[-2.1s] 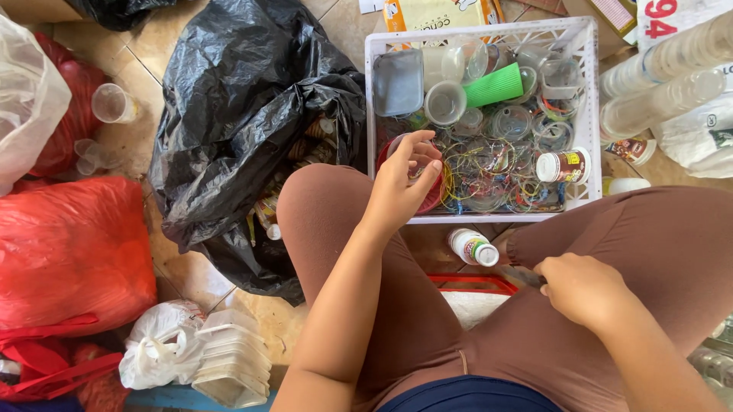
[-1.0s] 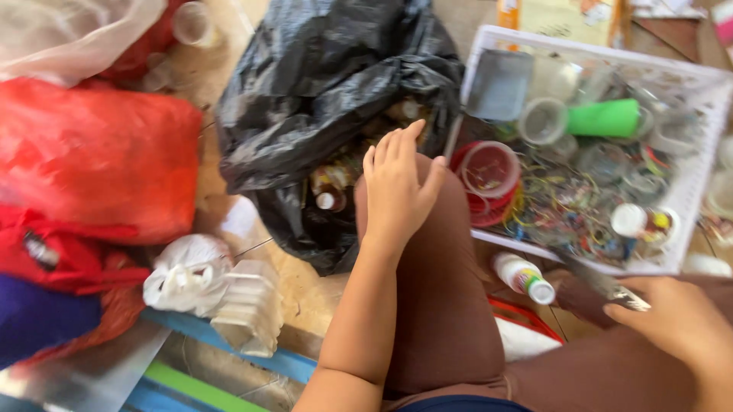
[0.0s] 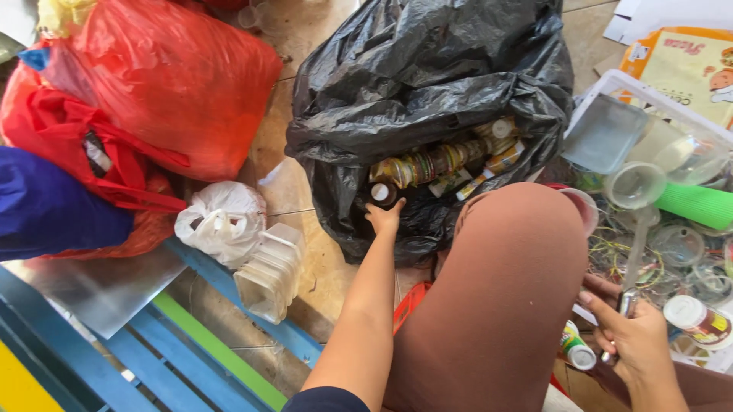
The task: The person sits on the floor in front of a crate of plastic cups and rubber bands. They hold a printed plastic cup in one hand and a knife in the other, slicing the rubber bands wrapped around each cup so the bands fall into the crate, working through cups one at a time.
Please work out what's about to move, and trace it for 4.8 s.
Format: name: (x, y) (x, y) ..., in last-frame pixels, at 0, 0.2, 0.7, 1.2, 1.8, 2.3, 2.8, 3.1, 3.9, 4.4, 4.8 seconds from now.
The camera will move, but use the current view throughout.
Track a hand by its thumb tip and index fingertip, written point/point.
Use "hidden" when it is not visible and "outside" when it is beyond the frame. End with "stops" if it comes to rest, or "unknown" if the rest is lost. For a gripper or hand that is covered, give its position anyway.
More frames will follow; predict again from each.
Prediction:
red printed plastic cup: (383, 193) (384, 194) (398, 210) (586, 234) (632, 286) (722, 301) (715, 300) (720, 295) outside (721, 269) (720, 277)
steel kitchen knife: (630, 280) (624, 281) (681, 294) outside outside outside outside outside outside outside outside
left hand: (403, 200)/(366, 204) (397, 193)/(371, 195) (385, 223)/(385, 216) (573, 197)/(614, 201) (629, 245)/(659, 272) (680, 278)/(703, 317) (680, 279)/(699, 318) (684, 277)/(698, 314) (648, 251)/(713, 286) (651, 247)/(698, 278) (672, 270)/(683, 251)
right hand: (588, 299)/(587, 281) (586, 299)/(585, 281) (639, 312)/(641, 290) (698, 339)/(693, 316) (684, 327)/(695, 319) (731, 344)/outside (726, 338)/outside (726, 340)/outside outside outside (715, 343)/(721, 339)

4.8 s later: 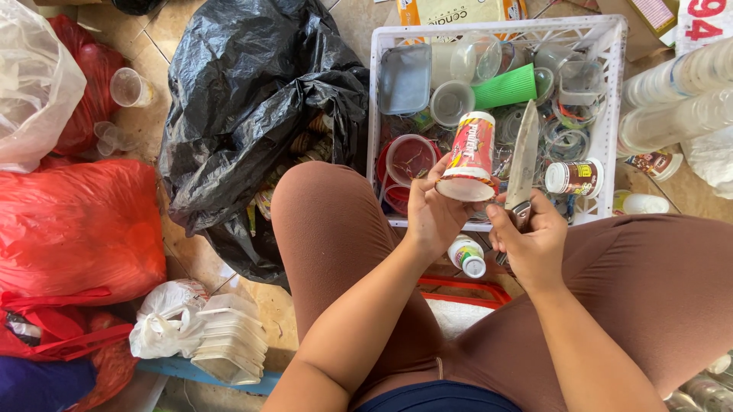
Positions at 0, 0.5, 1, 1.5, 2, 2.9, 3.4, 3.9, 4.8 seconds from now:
red printed plastic cup: (471, 156) (489, 151) (492, 161) (466, 140) (473, 141) (446, 121) (472, 134) (462, 131) (452, 126)
steel kitchen knife: (519, 185) (538, 179) (538, 182) (504, 179) (504, 183) (489, 192) (508, 201) (504, 204) (497, 191)
left hand: (432, 173)/(453, 148) (444, 176)/(466, 147) (457, 163)/(505, 191) (425, 161)/(477, 172) (427, 164)/(479, 165) (412, 161)/(432, 133) (443, 174)/(460, 142) (439, 172)/(456, 143) (437, 166)/(445, 136)
right hand: (492, 207)/(497, 200) (506, 200)/(512, 195) (508, 202)/(517, 194) (510, 199)/(521, 155) (510, 202)/(518, 160) (499, 210)/(494, 169) (514, 199)/(509, 157) (509, 203)/(504, 160) (504, 207)/(503, 162)

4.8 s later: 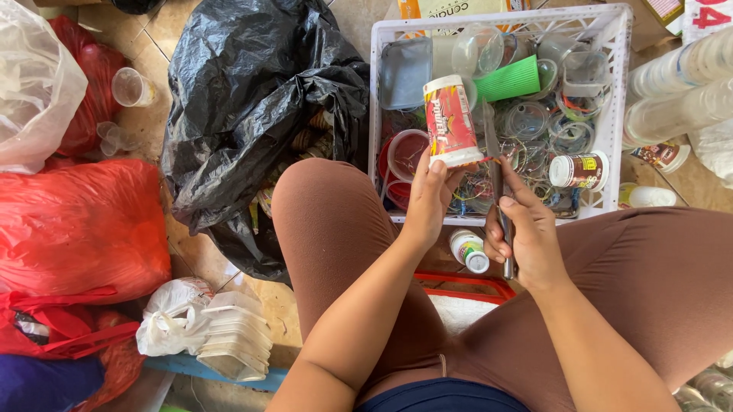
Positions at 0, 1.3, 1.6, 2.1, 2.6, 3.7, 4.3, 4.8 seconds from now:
red printed plastic cup: (451, 121) (462, 130) (458, 130) (452, 131) (453, 127) (466, 131) stops
steel kitchen knife: (497, 187) (501, 186) (499, 185) (488, 187) (522, 170) (510, 174) (502, 179) (495, 183)
left hand: (436, 162)/(444, 132) (465, 166)/(448, 139) (469, 166)/(444, 139) (474, 166)/(443, 139) (445, 157)/(440, 141) (457, 158)/(454, 142) (465, 165)/(446, 140) (457, 160)/(450, 139)
right hand: (505, 202)/(503, 157) (507, 200)/(507, 155) (505, 199)/(505, 156) (496, 203)/(496, 161) (528, 185)/(552, 163) (514, 189)/(520, 151) (511, 192)/(517, 155) (506, 196)/(503, 160)

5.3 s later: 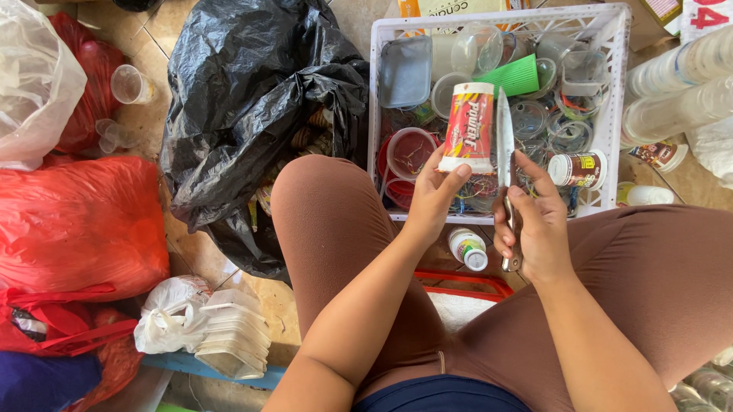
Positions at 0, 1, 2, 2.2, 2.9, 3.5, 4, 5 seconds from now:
red printed plastic cup: (470, 127) (434, 111) (437, 111) (445, 115) (446, 114) (448, 116) (459, 118) (470, 122)
steel kitchen knife: (506, 177) (484, 190) (482, 190) (486, 186) (484, 186) (485, 185) (489, 185) (503, 178)
left hand: (468, 167)/(459, 138) (435, 149)/(423, 122) (441, 151)/(423, 123) (453, 156)/(431, 126) (460, 153)/(428, 122) (464, 152)/(432, 126) (449, 152)/(440, 129) (478, 169)/(446, 130)
right hand: (515, 189)/(516, 153) (488, 202)/(489, 160) (488, 204)/(484, 162) (493, 195)/(490, 152) (492, 200)/(492, 157) (491, 198)/(491, 155) (497, 193)/(497, 151) (507, 187)/(515, 142)

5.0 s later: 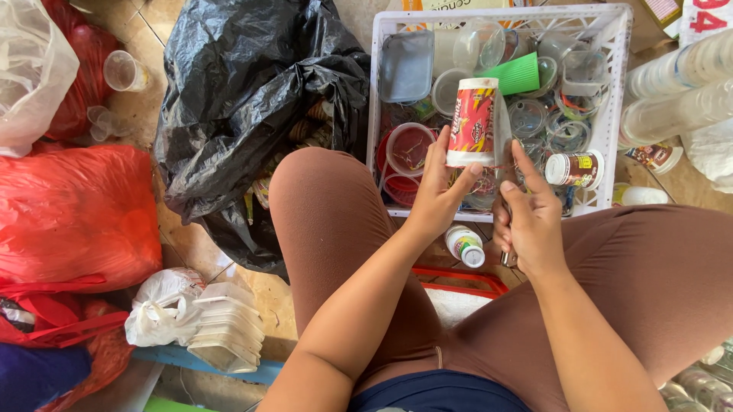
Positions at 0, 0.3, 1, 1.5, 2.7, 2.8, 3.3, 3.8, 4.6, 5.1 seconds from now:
steel kitchen knife: (504, 177) (503, 174) (499, 178) (506, 177) (500, 174) (500, 180) (514, 169) (526, 164) (511, 176) (507, 179)
left hand: (479, 168)/(447, 128) (484, 169)/(446, 128) (479, 168)/(445, 131) (465, 161)/(465, 138) (464, 155)/(461, 139) (464, 155)/(460, 141) (467, 158)/(454, 138) (492, 183)/(457, 129) (481, 188)/(454, 136) (481, 185)/(458, 134)
right hand: (507, 187)/(517, 142) (507, 183)/(517, 139) (502, 188)/(511, 146) (510, 187)/(519, 144) (505, 185)/(511, 142) (504, 190)/(514, 147) (515, 181)/(534, 138) (536, 179)/(542, 146) (524, 190)/(523, 161) (513, 191)/(511, 175)

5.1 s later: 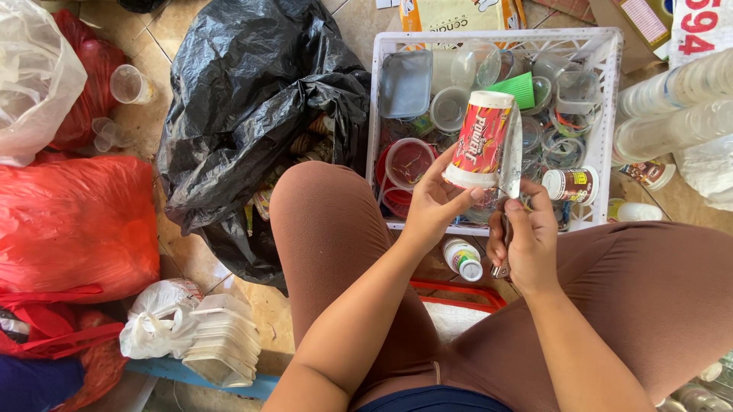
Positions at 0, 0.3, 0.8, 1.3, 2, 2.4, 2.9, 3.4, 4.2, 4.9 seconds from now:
steel kitchen knife: (510, 189) (517, 187) (512, 189) (507, 191) (503, 193) (506, 188) (518, 185) (507, 189) (529, 185) (560, 183)
left hand: (484, 194)/(462, 144) (494, 200)/(473, 146) (487, 193)/(468, 149) (484, 191)/(458, 145) (490, 191)/(459, 146) (494, 196)/(458, 147) (482, 190)/(458, 153) (484, 189)/(453, 150) (473, 178)/(450, 141) (474, 179)/(451, 142)
right hand: (515, 201)/(514, 185) (523, 197)/(523, 189) (518, 198)/(518, 194) (511, 201)/(513, 196) (508, 202)/(508, 198) (511, 197)/(512, 193) (521, 189)/(522, 186) (509, 198)/(510, 194) (523, 190)/(527, 190) (530, 200)/(557, 184)

